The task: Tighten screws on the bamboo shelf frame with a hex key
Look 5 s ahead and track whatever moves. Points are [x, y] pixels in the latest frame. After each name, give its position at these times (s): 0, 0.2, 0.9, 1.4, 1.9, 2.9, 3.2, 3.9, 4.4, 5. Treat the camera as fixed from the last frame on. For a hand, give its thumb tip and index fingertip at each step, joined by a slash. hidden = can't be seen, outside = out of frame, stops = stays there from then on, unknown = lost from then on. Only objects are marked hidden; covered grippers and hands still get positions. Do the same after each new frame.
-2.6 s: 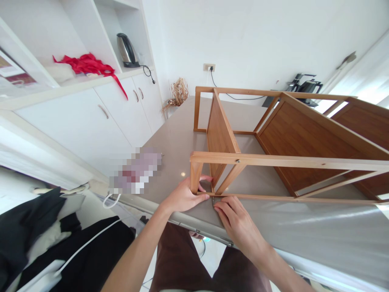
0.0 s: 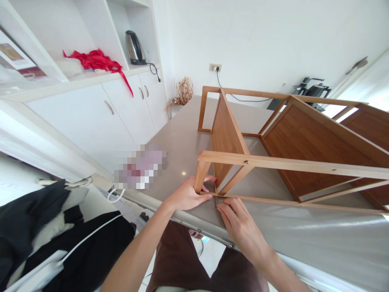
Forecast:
small metal screw: [216, 202] [216, 202] [216, 202] [215, 201] [216, 201] [215, 202] [223, 208] [218, 202] stops
metal hex key: hidden hidden hidden hidden hidden hidden hidden [232, 213] [227, 209] [226, 207]
right hand: [223, 211]/[217, 210] [223, 212]/[217, 210] [223, 209]/[219, 210] [224, 211]/[219, 211] [224, 210]/[220, 211] [222, 211]/[219, 213] [229, 214]/[225, 216] [225, 210]/[221, 208] [223, 209]/[217, 211] [222, 208]/[216, 210]

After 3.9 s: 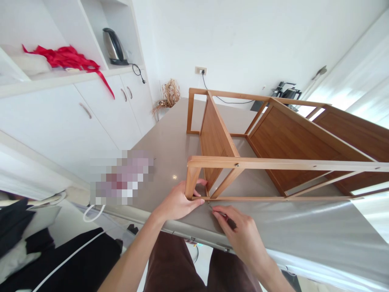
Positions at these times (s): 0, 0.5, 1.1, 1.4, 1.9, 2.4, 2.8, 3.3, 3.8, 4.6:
metal hex key: [225, 217] [220, 213] [219, 211] [219, 212] [218, 211] [219, 212] [219, 212] [219, 210] stops
left hand: [203, 200]/[206, 185] [202, 200]/[205, 185] [202, 200]/[205, 185] [203, 201]/[206, 186] [216, 202]/[220, 138] [231, 189]/[240, 134] [213, 171]/[232, 136] [213, 153]/[227, 136] [206, 153]/[226, 134] [208, 152]/[226, 135]
right hand: [218, 214]/[214, 212] [216, 214]/[211, 216] [215, 212]/[209, 214] [215, 212]/[210, 214] [215, 214]/[211, 218] [215, 214]/[211, 217] [215, 214]/[210, 216] [216, 212]/[211, 215] [216, 213]/[211, 216] [212, 208]/[211, 213]

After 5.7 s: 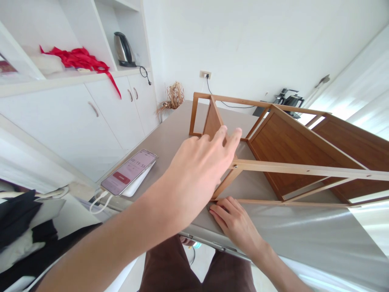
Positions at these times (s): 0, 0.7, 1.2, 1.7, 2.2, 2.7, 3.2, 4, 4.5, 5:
left hand: [215, 164]/[232, 139] [191, 207]/[205, 194] [200, 203]/[206, 195] stops

